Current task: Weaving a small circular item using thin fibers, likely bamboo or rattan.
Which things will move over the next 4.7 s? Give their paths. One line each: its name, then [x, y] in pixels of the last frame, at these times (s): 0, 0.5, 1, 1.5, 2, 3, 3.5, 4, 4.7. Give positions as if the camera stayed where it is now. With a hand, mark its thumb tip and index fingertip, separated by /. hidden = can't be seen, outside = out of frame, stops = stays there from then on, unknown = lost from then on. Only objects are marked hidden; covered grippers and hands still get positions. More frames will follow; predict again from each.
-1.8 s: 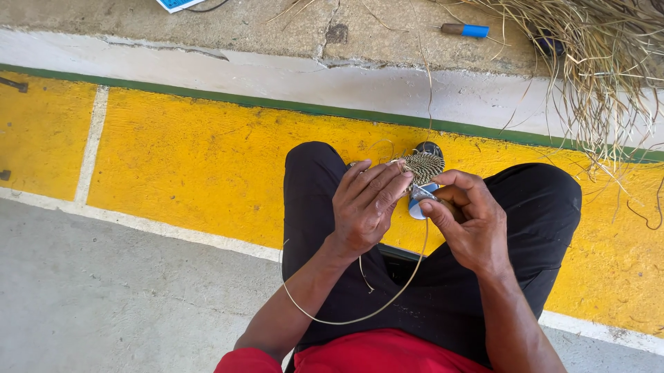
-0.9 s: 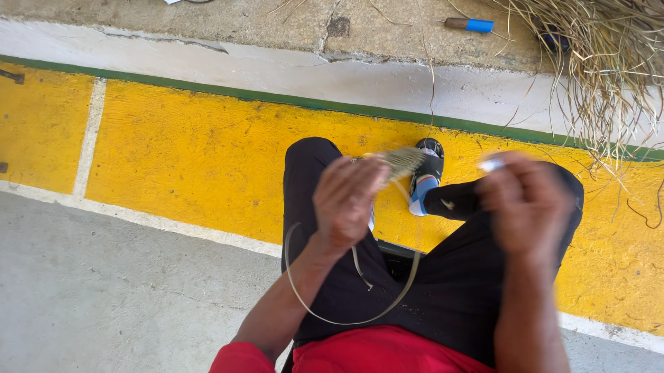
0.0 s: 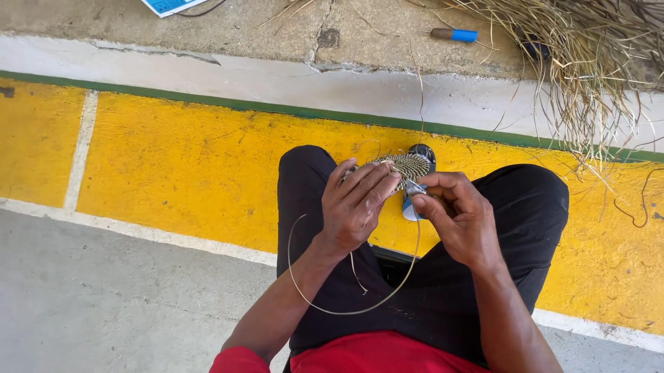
small woven fiber disc: [403, 169] [395, 154] [405, 157] [397, 160] [408, 162] [403, 175] [406, 182] [405, 188] [410, 198]
small metal knife: [417, 189] [439, 173] [415, 178] [438, 160] [414, 180] [459, 176] [428, 186] [427, 180] [434, 184]
left hand: [391, 190]/[397, 173] [382, 173]/[386, 156] [388, 178]/[396, 161] [374, 180]/[388, 166] [390, 181]/[397, 168] [389, 183]/[390, 168] [394, 184]/[400, 172] [394, 183]/[395, 173] [400, 192]/[402, 183]
right hand: [418, 202]/[424, 182] [445, 181]/[459, 152] [413, 193]/[424, 171] [444, 175]/[451, 157] [416, 193]/[427, 174] [438, 183]/[449, 159] [422, 193]/[417, 171] [419, 188]/[412, 169] [416, 193]/[414, 184]

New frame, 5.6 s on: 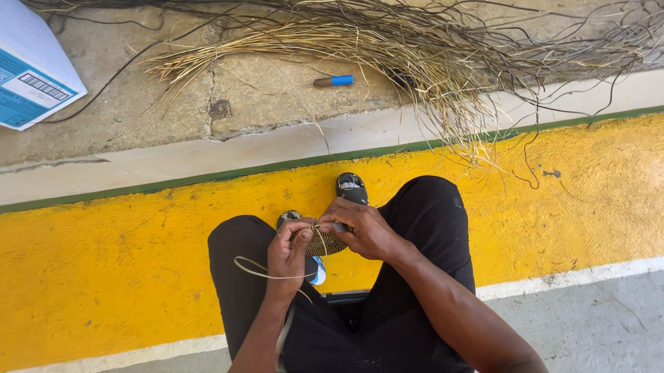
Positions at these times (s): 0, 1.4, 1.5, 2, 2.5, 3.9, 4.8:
small woven fiber disc: [322, 241] [336, 243] [337, 244] [340, 244] [340, 246] [339, 258] [338, 260]
small metal knife: [338, 227] [547, 130] [549, 124] [557, 98] [560, 102] [561, 85] hidden
bundle of dark fibers: [441, 28] [441, 28] [441, 28] [441, 28] [441, 28] [441, 28] [414, 23]
left hand: [309, 231]/[312, 228] [327, 243]/[327, 238] [331, 247]/[329, 241] [335, 246]/[331, 238] [338, 246]/[333, 238] [335, 268]/[333, 252] [339, 266]/[335, 251]
right hand: [325, 232]/[322, 222] [548, 85]/[542, 78] [565, 82]/[560, 82] [533, 107]/[541, 106] [543, 105]/[549, 108] [545, 97]/[553, 99] [570, 88]/[572, 80]

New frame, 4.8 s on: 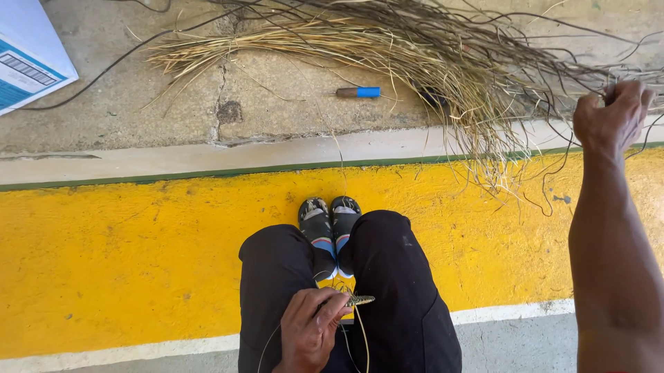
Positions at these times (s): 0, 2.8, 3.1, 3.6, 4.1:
bundle of dark fibers: [456, 31] hidden [448, 18] stops

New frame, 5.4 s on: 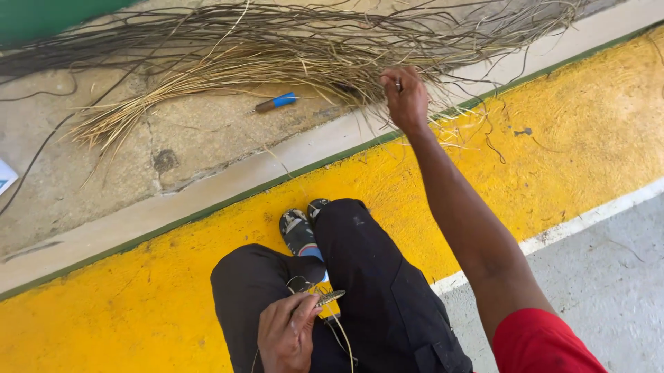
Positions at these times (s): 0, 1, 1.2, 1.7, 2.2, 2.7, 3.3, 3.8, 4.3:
small woven fiber disc: [324, 299] [336, 320] stops
small metal knife: [398, 86] [433, 114] [434, 118] [433, 119] [421, 107] [423, 110] [418, 107] hidden hidden
bundle of dark fibers: [327, 39] [344, 51] [337, 51] [354, 54] [341, 63] [336, 50] [343, 48] [334, 59] [345, 45]
long single fiber strand: hidden hidden hidden hidden hidden hidden hidden [384, 102] [317, 137]
left hand: [318, 307]/[314, 294] [318, 226]/[314, 212] [347, 149]/[344, 142] [338, 83]/[340, 73] [342, 103]/[334, 96] [345, 101]/[336, 95] [331, 77]/[331, 58] [356, 108]/[353, 92] [323, 137]/[330, 126]
right hand: [386, 77]/[386, 77] [407, 96]/[406, 100] [409, 98]/[408, 100] [408, 103]/[405, 105] [398, 99]/[404, 100] [402, 103]/[406, 105] [399, 101]/[402, 103] [394, 101]/[398, 100] [415, 93]/[409, 83]

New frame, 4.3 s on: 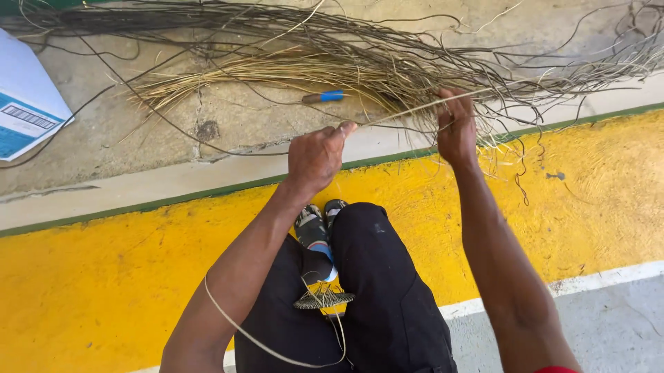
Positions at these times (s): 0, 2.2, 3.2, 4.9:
small metal knife: hidden [422, 150] [504, 118] [541, 112]
bundle of dark fibers: [379, 50] [255, 108] [385, 46] [429, 63]
long single fiber strand: [337, 132] [224, 131] [260, 225] [257, 238]
left hand: [343, 132]/[352, 124] [191, 175]/[206, 161] [106, 342]/[117, 318] [59, 342]/[56, 334]
right hand: [440, 107]/[436, 96] [417, 77]/[400, 87] [543, 67]/[525, 68] [560, 66]/[552, 66]

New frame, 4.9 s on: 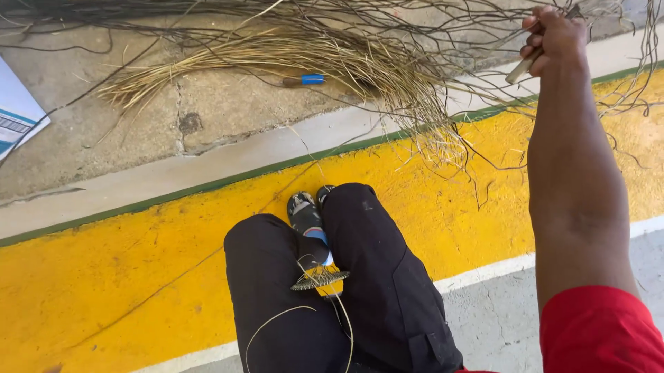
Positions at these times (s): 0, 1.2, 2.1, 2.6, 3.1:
small metal knife: [524, 66] [517, 67] hidden hidden [519, 121]
bundle of dark fibers: [399, 21] [416, 47] [439, 56] [431, 62] [435, 65]
long single fiber strand: [244, 223] [323, 155] [255, 85] [249, 117] [281, 133]
left hand: [50, 341]/[47, 334] [363, 135]/[360, 133] [313, 58]/[309, 55] [303, 86]/[303, 80] [365, 89]/[366, 76]
right hand: [542, 12]/[534, 13] [542, 9]/[536, 19] [519, 125]/[522, 110] [488, 126]/[502, 109] [505, 110]/[509, 116]

